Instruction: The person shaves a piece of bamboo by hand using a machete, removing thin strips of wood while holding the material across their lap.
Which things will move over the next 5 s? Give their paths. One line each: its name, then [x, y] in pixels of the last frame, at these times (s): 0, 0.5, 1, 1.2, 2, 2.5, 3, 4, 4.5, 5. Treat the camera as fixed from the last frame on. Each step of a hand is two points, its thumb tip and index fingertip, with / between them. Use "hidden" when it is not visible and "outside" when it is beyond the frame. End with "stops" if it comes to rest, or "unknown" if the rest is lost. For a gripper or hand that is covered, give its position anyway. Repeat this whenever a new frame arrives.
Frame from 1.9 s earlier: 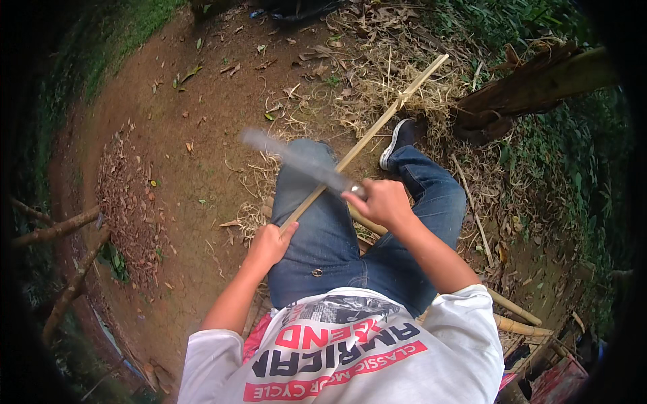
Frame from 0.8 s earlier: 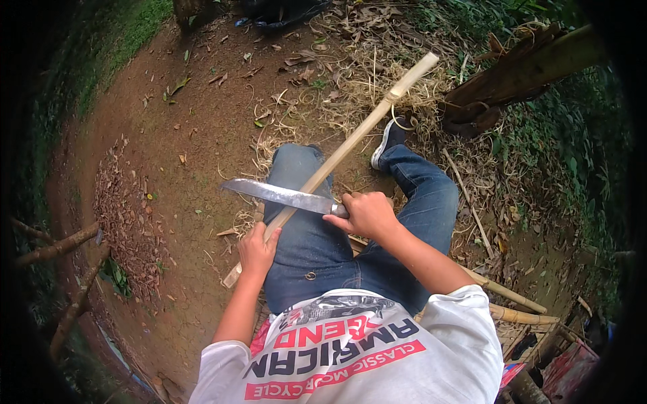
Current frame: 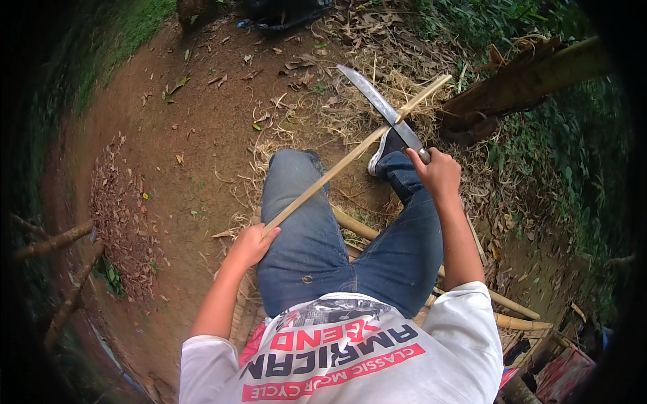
machete: [387, 112] [301, 168] [396, 96] [397, 106] [403, 92] [320, 151] [313, 163] [308, 176] [406, 100] [320, 178]
flat bamboo strip: [341, 166] [342, 162] [346, 157] [344, 156] [347, 149] [342, 149] [340, 152] [343, 155] [345, 151] [345, 149]
right hand: [401, 155]/[424, 165] [333, 199]/[359, 197] [413, 140]/[429, 159] [405, 142]/[406, 174] [417, 135]/[426, 158] [348, 188]/[373, 192] [346, 190]/[375, 188] [352, 190]/[380, 183] [423, 135]/[425, 167] [370, 178]/[399, 176]

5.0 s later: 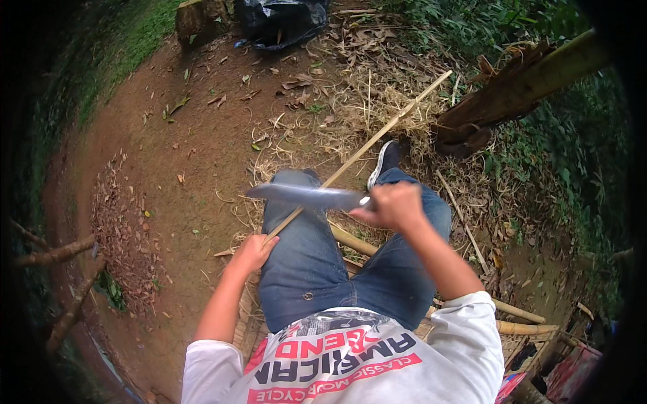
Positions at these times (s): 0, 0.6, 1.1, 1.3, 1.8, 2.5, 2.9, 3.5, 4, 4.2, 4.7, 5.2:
machete: [318, 198] [334, 156] [398, 104] [393, 119] [318, 179] [354, 149] [324, 190] [385, 126] [427, 126] [423, 126] [430, 119] [361, 176]
flat bamboo strip: [343, 169] [340, 163] [341, 163] [343, 167] [321, 196] [323, 185] [339, 186] [345, 178] [343, 183] [345, 180] stops
left hand: [278, 237]/[266, 248] [280, 234]/[267, 246] [282, 233]/[270, 246] [281, 235]/[268, 244] [267, 239]/[258, 239] [270, 252]/[262, 264] [275, 246]/[263, 258] [275, 244]/[265, 253] [276, 241]/[266, 250] [274, 242]/[263, 252] [270, 245]/[259, 253] [267, 245]/[258, 253]
right hand: [367, 196]/[395, 193] [364, 194]/[385, 200] [418, 148]/[433, 167] [405, 159]/[411, 187] [345, 208]/[370, 214] [388, 186]/[412, 190] [359, 213]/[387, 208] [396, 164]/[406, 195] [441, 157]/[460, 172] [437, 158]/[441, 188] [443, 164]/[462, 172] [396, 201]/[423, 205]

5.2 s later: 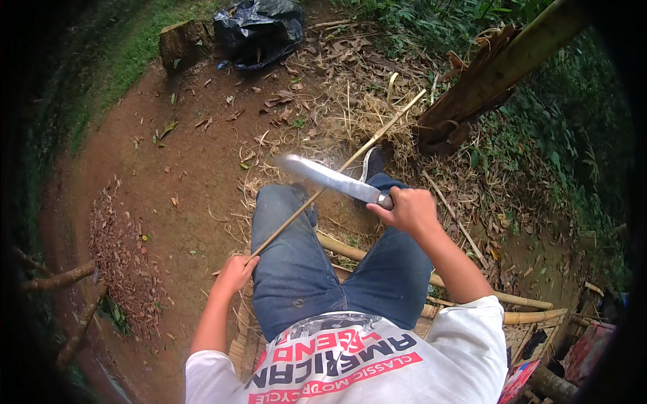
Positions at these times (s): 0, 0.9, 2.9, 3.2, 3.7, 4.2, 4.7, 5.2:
machete: [341, 183] [366, 198] [375, 207] [375, 207] [375, 210] stops
flat bamboo strip: [326, 187] [324, 220] [352, 245] [351, 245] [358, 253] stops
black smartphone: hidden hidden hidden hidden [254, 327] [244, 307] [238, 301] [240, 299]
left hand: [258, 258]/[251, 265] [299, 272]/[288, 281] [276, 345]/[260, 344] [280, 347]/[260, 345] [267, 327]/[234, 325] [260, 309]/[224, 303] [255, 304]/[219, 299] [255, 302]/[220, 297]
right hand: [377, 203]/[404, 204] [338, 229]/[341, 238] [348, 235]/[344, 238] [349, 235]/[345, 239] [355, 230]/[352, 237] stops

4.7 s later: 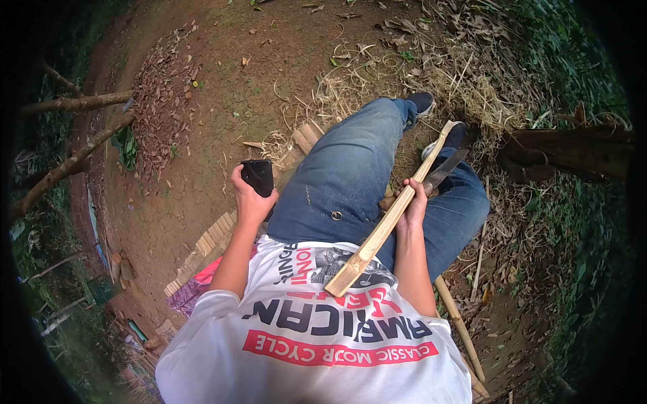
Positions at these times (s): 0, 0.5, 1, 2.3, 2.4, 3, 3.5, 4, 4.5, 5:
machete: [437, 176] [437, 176] [438, 175] [443, 171] [443, 171] [449, 154] [446, 141] [417, 159] [365, 143] [405, 130]
flat bamboo strip: [399, 205] [400, 204] [400, 205] [395, 196] [395, 195] [394, 163] [402, 143] [391, 136] [380, 151] [373, 149]
left hand: [272, 188]/[240, 165] [273, 186]/[242, 163] [274, 186]/[244, 161] [262, 252]/[246, 235] [261, 252]/[247, 236] [256, 246]/[256, 237] [298, 186]/[314, 167] [291, 180]/[282, 188] [292, 187]/[278, 186] [302, 181]/[284, 177]
right hand: [414, 177]/[407, 181] [414, 177]/[408, 181] [415, 177]/[408, 180] [406, 177]/[400, 178] [406, 177]/[399, 179] [408, 149]/[401, 148] [372, 150]/[371, 147] [391, 182]/[400, 186] [382, 179]/[405, 189] [397, 178]/[407, 187]

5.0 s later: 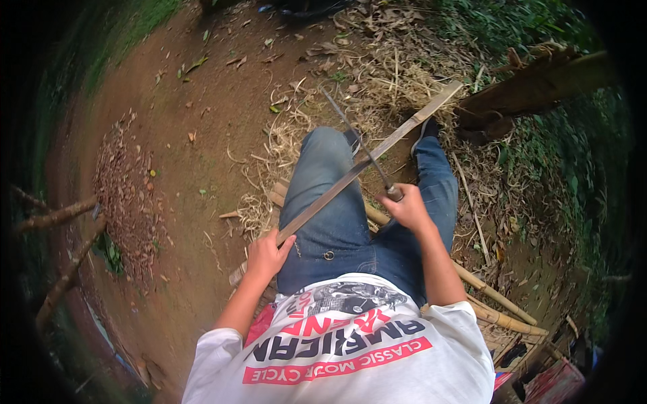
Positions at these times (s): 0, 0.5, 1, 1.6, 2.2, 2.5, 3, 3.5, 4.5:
machete: [367, 153] [384, 139] [395, 132] [361, 155] [386, 119] [388, 122] [342, 164] [359, 144] [431, 155]
flat bamboo strip: [346, 181] [340, 184] [350, 172] [351, 171] [350, 162] [350, 162] [349, 162] [342, 157] [301, 104]
left hand: [295, 237]/[277, 239] [286, 234]/[268, 238] [286, 220]/[280, 233] [294, 211]/[288, 224] [297, 209]/[293, 224] [297, 208]/[293, 223] [295, 207]/[292, 222] [294, 205]/[293, 221] [325, 120]/[335, 127]
right hand: [378, 198]/[389, 201] [388, 187]/[398, 188] [402, 181]/[405, 176] [391, 196]/[391, 188] [386, 176]/[387, 171] [388, 176]/[390, 171] [376, 207]/[374, 194] [373, 201]/[373, 191] [401, 215]/[405, 216]

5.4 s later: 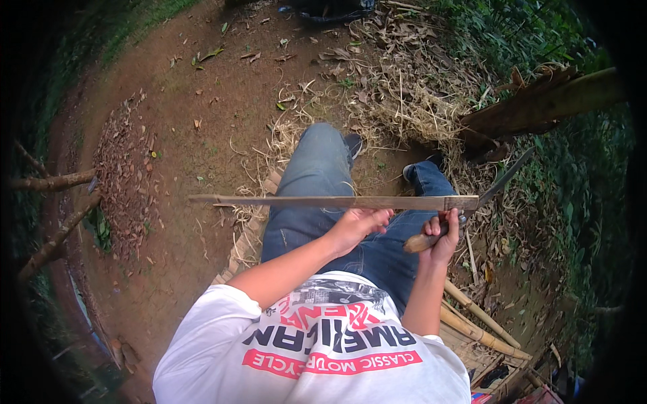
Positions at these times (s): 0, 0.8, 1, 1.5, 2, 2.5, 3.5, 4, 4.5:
machete: [487, 195] [488, 184] [449, 168] [305, 183] [347, 156] [357, 150] [395, 129] [393, 126] [362, 147]
flat bamboo strip: [344, 202] [326, 199] [321, 197] [316, 193] [311, 202] [308, 206] [313, 199] [315, 194] [322, 190]
left hand: [385, 214]/[392, 212] [269, 222]/[263, 222] [281, 220]/[275, 223] [289, 219]/[278, 229] [292, 220]/[284, 226] [294, 220]/[285, 227] [288, 222]/[278, 227] stops
right hand: [457, 210]/[449, 209] [455, 197]/[457, 201] [424, 208]/[431, 216] [345, 214]/[353, 209] [383, 190]/[389, 189] [390, 184]/[395, 183] [415, 168]/[420, 169] [418, 165]/[423, 163] [403, 182]/[410, 176]

